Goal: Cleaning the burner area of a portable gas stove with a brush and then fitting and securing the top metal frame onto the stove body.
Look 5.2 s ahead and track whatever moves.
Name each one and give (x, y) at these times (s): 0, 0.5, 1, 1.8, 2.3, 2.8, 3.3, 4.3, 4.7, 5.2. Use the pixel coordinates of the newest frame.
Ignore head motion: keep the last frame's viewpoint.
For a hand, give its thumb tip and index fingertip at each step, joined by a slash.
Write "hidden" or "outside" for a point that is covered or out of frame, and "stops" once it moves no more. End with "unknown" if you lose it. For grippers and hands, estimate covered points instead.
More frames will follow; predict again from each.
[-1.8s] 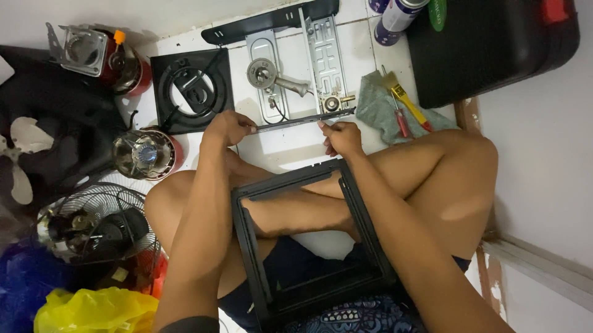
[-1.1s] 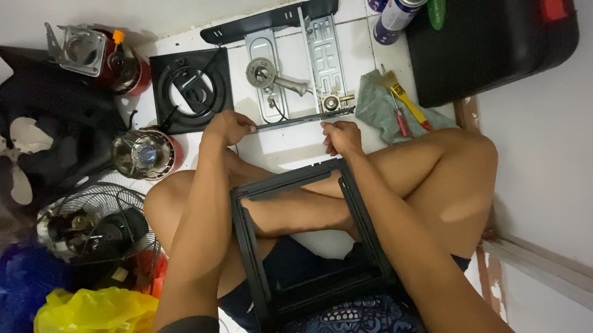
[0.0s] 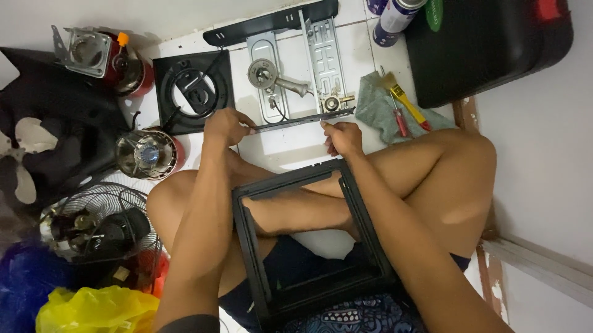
portable gas stove body: (293, 73) (293, 73) (293, 71) (295, 58) (295, 57) (295, 65) (293, 74) stops
left hand: (251, 132)/(252, 128) (250, 130)/(251, 127) (251, 128)/(253, 125) (251, 109)/(252, 108) (248, 107)/(251, 106) (255, 119)/(257, 117) (254, 133)/(256, 130) (271, 121)/(274, 115) (301, 65)/(293, 52) (302, 39)/(295, 19)
right hand: (325, 130)/(326, 136) (323, 127)/(327, 136) (321, 127)/(326, 137) (320, 127)/(324, 135) (332, 111)/(322, 129) (326, 113)/(323, 128) (324, 120)/(322, 126) (330, 128)/(327, 132) (339, 110)/(348, 98) (336, 114)/(346, 100)

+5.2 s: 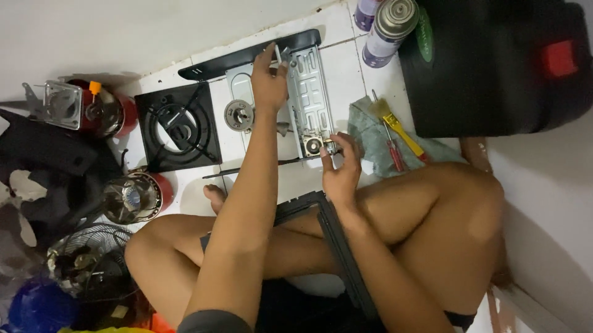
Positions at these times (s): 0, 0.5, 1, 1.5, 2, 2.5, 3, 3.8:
left hand: (283, 66)/(274, 45) (284, 66)/(273, 44) (291, 63)/(271, 38) (275, 70)/(271, 38) (268, 68)/(255, 37) (281, 74)/(275, 75) (295, 111)/(288, 109) (286, 114)/(292, 126)
right hand: (321, 153)/(331, 138) (322, 154)/(332, 139) (322, 153)/(331, 140) (322, 153)/(330, 141) (321, 154)/(330, 141) (346, 124)/(350, 121) (314, 138)/(328, 122) (309, 142)/(328, 120)

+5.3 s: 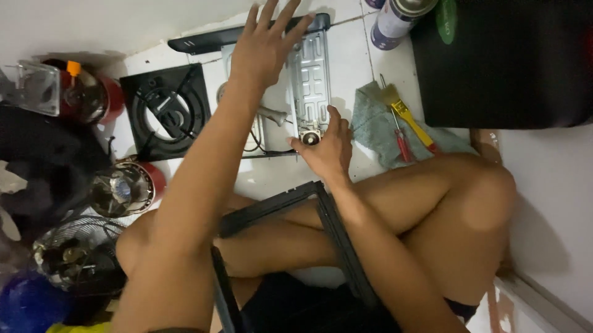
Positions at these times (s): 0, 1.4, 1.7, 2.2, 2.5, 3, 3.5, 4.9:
left hand: (273, 50)/(309, 13) (293, 54)/(319, 33) (290, 55)/(319, 32) (289, 63)/(317, 34) (293, 54)/(317, 33) (279, 72)/(293, 39) (298, 147)/(292, 152) (255, 169)/(256, 151)
right hand: (292, 141)/(330, 108) (291, 143)/(327, 108) (293, 142)/(327, 108) (300, 142)/(328, 109) (292, 142)/(324, 111) (304, 135)/(320, 124) (307, 131)/(320, 123) (295, 161)/(330, 121)

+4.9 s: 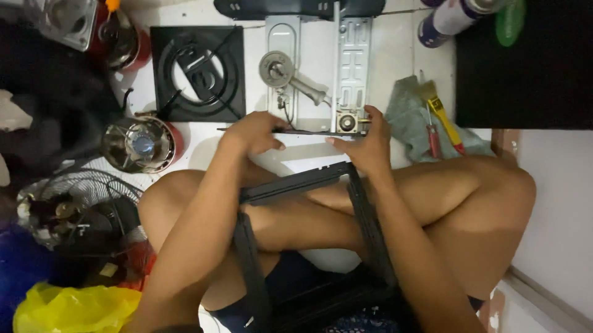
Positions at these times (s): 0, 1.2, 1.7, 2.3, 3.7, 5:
left hand: (286, 145)/(287, 128) (292, 124)/(295, 128) (298, 131)/(301, 125) (297, 131)/(299, 126) (313, 130)/(316, 113) (324, 124)/(329, 113)
right hand: (328, 142)/(367, 107) (329, 138)/(362, 108) (328, 136)/(383, 97) (335, 130)/(382, 105) (340, 130)/(372, 111) (339, 127)/(374, 107)

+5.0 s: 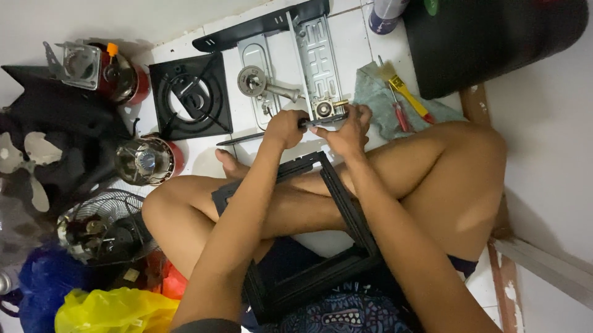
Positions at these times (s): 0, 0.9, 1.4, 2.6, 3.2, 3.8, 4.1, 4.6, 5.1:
left hand: (303, 129)/(307, 119) (304, 130)/(308, 121) (306, 130)/(310, 120) (303, 129)/(306, 117) (232, 136)/(231, 126) (247, 147)/(255, 137) (241, 142)/(254, 136) stops
right hand: (313, 128)/(344, 106) (315, 132)/(343, 106) (316, 129)/(344, 106) (319, 132)/(346, 103) (329, 127)/(329, 123) (311, 129)/(316, 134) (312, 132)/(319, 138) (315, 129)/(323, 142) (308, 128)/(315, 132)

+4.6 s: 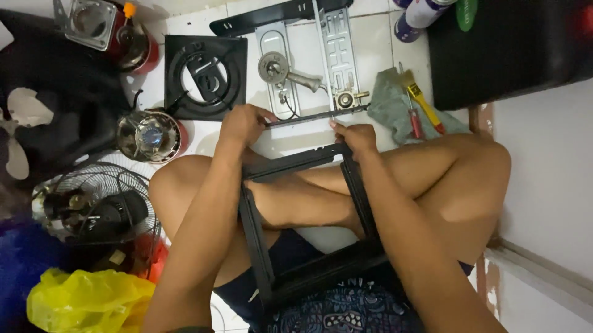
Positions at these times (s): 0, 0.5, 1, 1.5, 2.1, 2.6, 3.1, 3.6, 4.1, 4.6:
left hand: (262, 126)/(274, 121) (264, 125)/(273, 121) (265, 124)/(272, 122) (266, 126)/(271, 123) (285, 125)/(287, 115) (324, 118)/(321, 108) (319, 116)/(322, 111) (315, 119)/(321, 109) (319, 121)/(321, 113) (322, 120)/(325, 115)
right hand: (333, 123)/(339, 136) (330, 120)/(334, 125) (330, 128)/(335, 129) (332, 130)/(335, 131) (345, 122)/(342, 120) (364, 116)/(381, 103) (350, 117)/(363, 98) (335, 122)/(364, 98) (329, 122)/(364, 99) (330, 122)/(363, 100)

